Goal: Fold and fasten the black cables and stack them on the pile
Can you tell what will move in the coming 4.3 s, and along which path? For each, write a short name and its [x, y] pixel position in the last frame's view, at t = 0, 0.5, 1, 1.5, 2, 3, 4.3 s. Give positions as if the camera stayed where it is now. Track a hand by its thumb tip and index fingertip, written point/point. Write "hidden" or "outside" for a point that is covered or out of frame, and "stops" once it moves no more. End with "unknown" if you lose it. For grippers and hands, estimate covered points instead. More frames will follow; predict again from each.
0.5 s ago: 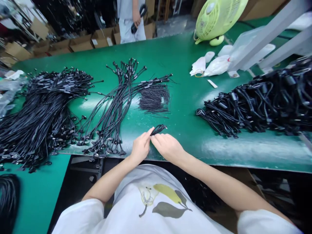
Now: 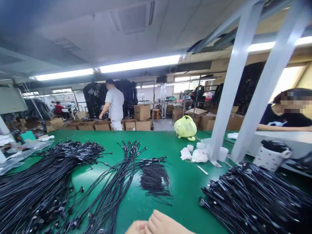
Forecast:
black cable: [154, 227] [153, 227] [151, 228] [141, 215] [159, 223] [175, 232] hidden
left hand: [156, 226]/[157, 224] [154, 219]/[158, 222] [147, 227]/outside outside outside outside/[161, 227] [84, 196]/[84, 195]
right hand: [148, 230]/[150, 232] [152, 232]/outside [152, 221]/outside outside [158, 228]/outside outside/[184, 232] [168, 217]/[162, 210]

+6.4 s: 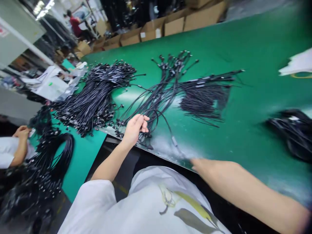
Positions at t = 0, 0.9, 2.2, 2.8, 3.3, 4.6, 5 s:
black cable: [164, 118] [188, 134] [186, 136] [186, 136] [192, 141] [205, 155] [214, 164]
left hand: [146, 115]/[150, 120] [181, 142]/[179, 142] [176, 133]/[177, 141] [177, 135]/[180, 136] [186, 149]/[187, 148] [204, 146]/[198, 163] [213, 156]/[213, 172]
right hand: [198, 174]/[199, 178] [200, 135]/[196, 143] [190, 141]/[186, 142] [188, 142]/[185, 143] [194, 138]/[188, 129] [217, 117]/[205, 131] [224, 127]/[210, 135]

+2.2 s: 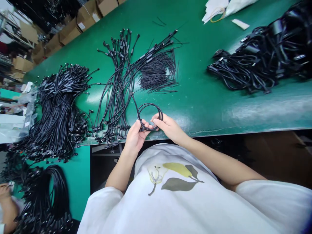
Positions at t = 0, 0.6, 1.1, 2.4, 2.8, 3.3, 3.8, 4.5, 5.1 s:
black cable: [149, 115] [149, 116] [154, 118] [165, 125] [173, 130] [160, 125] [159, 132] [159, 137] [148, 117]
left hand: [140, 118]/[145, 123] [141, 119]/[145, 118] [155, 126]/[157, 124] [162, 118]/[166, 133] [171, 122]/[178, 135] [157, 126]/[154, 129] [163, 135]/[161, 139] [166, 131]/[164, 138] [150, 117]/[151, 121]
right hand: [153, 119]/[153, 121] [153, 120]/[153, 121] [147, 117]/[145, 109] [157, 89]/[157, 104] [163, 96]/[161, 107] [163, 127]/[167, 129] [165, 130]/[167, 131] [166, 132]/[168, 134] [179, 91]/[179, 93]

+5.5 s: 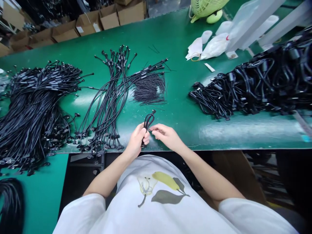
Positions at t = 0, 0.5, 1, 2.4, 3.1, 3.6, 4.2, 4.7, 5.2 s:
black cable: [146, 127] hidden hidden [148, 131] [143, 140] [150, 139] [140, 127] [146, 125] [144, 123]
black twist tie: [150, 131] hidden hidden [149, 133] [144, 140] [143, 135] [142, 130] [144, 126] [145, 123]
left hand: [149, 128]/[151, 126] [147, 134]/[146, 140] [153, 137]/[151, 140] [149, 140]/[153, 143] [144, 131]/[144, 121] [148, 139]/[152, 135] [142, 122]/[145, 121] [147, 121]/[145, 115] [134, 115]/[137, 114]
right hand: [153, 132]/[150, 131] [146, 141]/[145, 138] [154, 139]/[156, 137] [149, 131]/[157, 138] [147, 139]/[151, 143] [153, 133]/[156, 135] [147, 131]/[145, 128] [147, 133]/[144, 118] [151, 128]/[149, 122]

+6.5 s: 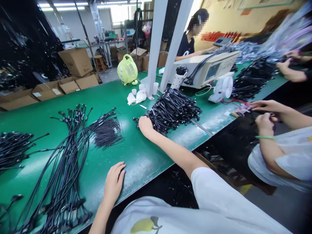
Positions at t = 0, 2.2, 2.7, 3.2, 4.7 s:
black cable: [142, 122] hidden [155, 123] stops
black cable: hidden [37, 171] [35, 166] [59, 165] [114, 172]
left hand: [124, 170]/[126, 165] [21, 208]/[24, 203] outside [52, 190]/[57, 188] [106, 177]/[107, 182]

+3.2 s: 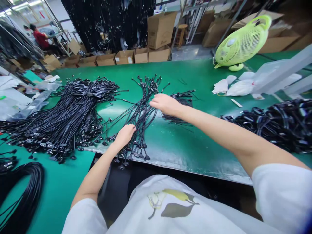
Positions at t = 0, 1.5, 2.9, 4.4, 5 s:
black cable: [144, 114] [200, 146] [201, 155] [183, 164] [182, 156]
left hand: [134, 128]/[136, 128] [197, 144]/[189, 149] [209, 162]/[200, 164] [182, 164]/[178, 167] [180, 154]/[178, 163]
right hand: [155, 105]/[153, 107] [205, 140]/[201, 138] [199, 136]/[199, 137] [184, 167]/[186, 168] [189, 145]/[188, 145]

